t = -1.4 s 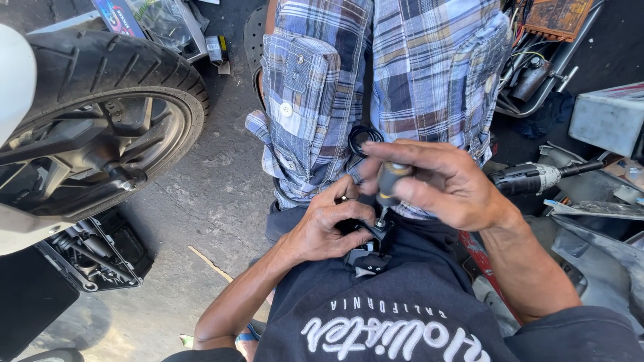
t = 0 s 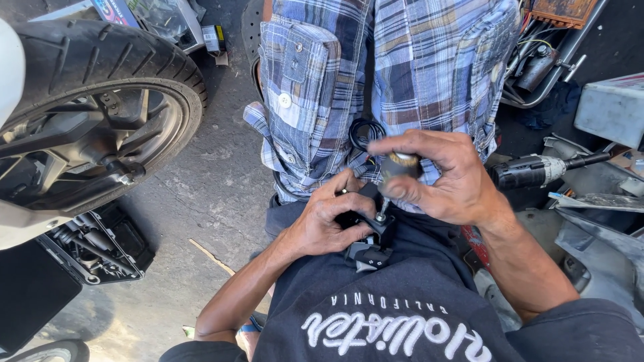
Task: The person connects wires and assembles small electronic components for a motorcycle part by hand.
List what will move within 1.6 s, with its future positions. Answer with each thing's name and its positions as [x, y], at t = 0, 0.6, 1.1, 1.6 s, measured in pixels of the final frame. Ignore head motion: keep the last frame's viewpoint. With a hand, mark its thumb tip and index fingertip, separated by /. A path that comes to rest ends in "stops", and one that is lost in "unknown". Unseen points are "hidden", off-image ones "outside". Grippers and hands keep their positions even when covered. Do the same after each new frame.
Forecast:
stubby screwdriver with black and yellow handle: [395, 177] [460, 135] [414, 184] [407, 182]
black handlebar switch assembly with cable: [369, 231] [377, 221] [381, 205] [376, 202]
left hand: [378, 226]/[373, 215] [370, 201]/[386, 180] [371, 179]/[374, 151] [369, 178]/[372, 150]
right hand: [388, 191]/[374, 148] [477, 117]/[477, 114] [395, 194]/[387, 166] [388, 186]/[380, 163]

